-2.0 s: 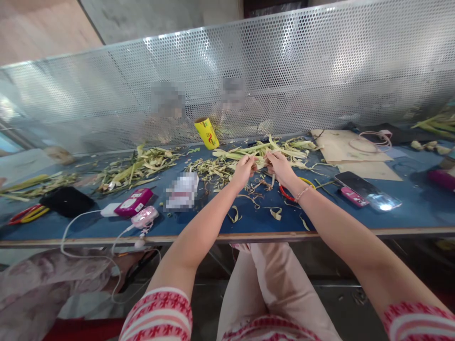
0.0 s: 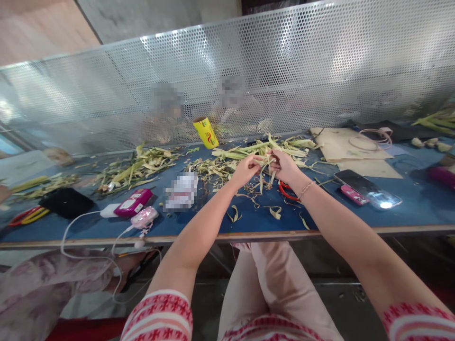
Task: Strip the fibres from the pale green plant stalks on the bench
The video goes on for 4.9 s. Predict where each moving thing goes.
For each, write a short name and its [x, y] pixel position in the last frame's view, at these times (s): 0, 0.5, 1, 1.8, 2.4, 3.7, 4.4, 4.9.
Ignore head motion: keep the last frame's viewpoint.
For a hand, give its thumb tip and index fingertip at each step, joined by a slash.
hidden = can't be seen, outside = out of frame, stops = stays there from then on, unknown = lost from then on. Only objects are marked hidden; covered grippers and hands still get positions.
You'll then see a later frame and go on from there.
small pale green stalk piece: [267, 162] [270, 166] [267, 167] [261, 168] [261, 165] [254, 170] [265, 163] [264, 169]
left hand: [261, 166]/[262, 161] [266, 171]/[270, 169] [269, 169]/[265, 173] [261, 165]/[258, 167] [263, 161]/[258, 162] [255, 159]/[251, 161] [263, 163]/[260, 162] [264, 164]/[259, 167]
right hand: [271, 150]/[271, 154] [271, 148]/[271, 153] [268, 153]/[267, 157] [261, 169]/[260, 161] [261, 161]/[262, 160] [257, 171]/[251, 169] [262, 154]/[269, 163] [261, 158]/[267, 165]

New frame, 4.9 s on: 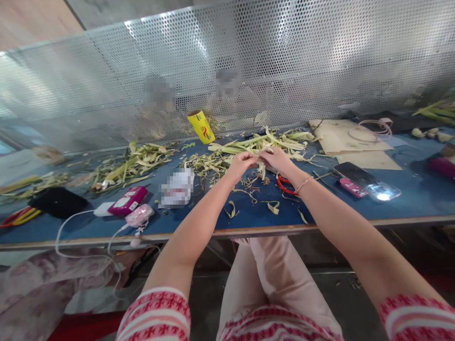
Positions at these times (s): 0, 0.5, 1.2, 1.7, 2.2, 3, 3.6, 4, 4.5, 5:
left hand: [261, 159]/[256, 161] [255, 154]/[251, 157] [258, 165]/[257, 168] [255, 156]/[254, 165] [257, 150]/[255, 162] [262, 157]/[258, 166] [258, 158]/[257, 161] [258, 156]/[258, 159] [260, 166]/[259, 161] [261, 163]/[259, 159]
right hand: [258, 152]/[264, 159] [260, 155]/[262, 160] [254, 154]/[259, 160] [259, 154]/[263, 160] [255, 155]/[261, 161] [262, 147]/[260, 146] [260, 154]/[251, 155] [258, 155]/[251, 155] [260, 152]/[254, 149] [260, 154]/[253, 149]

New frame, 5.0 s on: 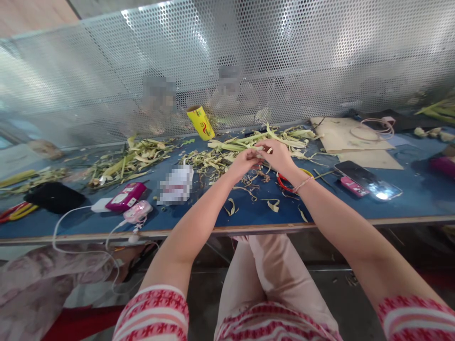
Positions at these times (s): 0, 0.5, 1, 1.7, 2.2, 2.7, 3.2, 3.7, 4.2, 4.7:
small pale green stalk piece: [259, 152] [259, 153] [258, 150] [260, 149] [264, 150] [269, 154] [265, 157] [259, 156] [258, 155] [254, 152]
left hand: [261, 161]/[259, 157] [260, 159]/[258, 154] [261, 152]/[254, 150] [265, 154]/[254, 144] [268, 159]/[257, 155] [271, 175]/[266, 167] [261, 152]/[260, 158] [257, 146]/[259, 155] [256, 144]/[258, 153] [250, 145]/[248, 152]
right hand: [260, 151]/[253, 146] [259, 150]/[253, 152] [263, 139]/[262, 148] [262, 141]/[263, 148] [267, 138]/[273, 144] [275, 134]/[278, 142] [273, 136]/[275, 143] [262, 138]/[268, 146] [260, 137]/[265, 144] [252, 144]/[259, 150]

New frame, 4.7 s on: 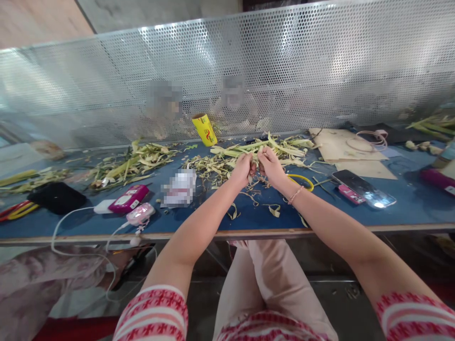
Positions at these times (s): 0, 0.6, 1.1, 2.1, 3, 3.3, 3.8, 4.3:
left hand: [253, 153]/[251, 159] [260, 149]/[254, 157] [248, 145]/[243, 157] [249, 147]/[247, 158] [253, 152]/[251, 153] [249, 156]/[246, 147] [258, 152]/[259, 155] [261, 156]/[258, 159]
right hand: [255, 151]/[262, 157] [269, 144]/[275, 151] [263, 146]/[270, 153] [257, 151]/[257, 158] [265, 147]/[265, 153] [270, 148]/[269, 152] [264, 148]/[265, 154] [262, 151]/[263, 157]

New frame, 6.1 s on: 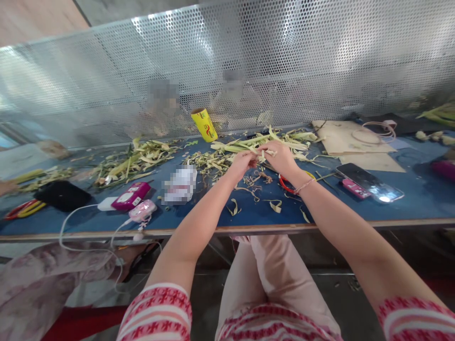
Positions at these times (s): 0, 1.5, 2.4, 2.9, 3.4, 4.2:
left hand: [256, 157]/[256, 158] [266, 156]/[262, 168] [267, 159]/[265, 167] [265, 149]/[262, 165] [264, 149]/[260, 164] [258, 149]/[256, 161]
right hand: [261, 152]/[255, 153] [263, 154]/[253, 144] [261, 154]/[253, 150] [264, 157]/[261, 158] [264, 152]/[265, 154] [264, 152]/[266, 156]

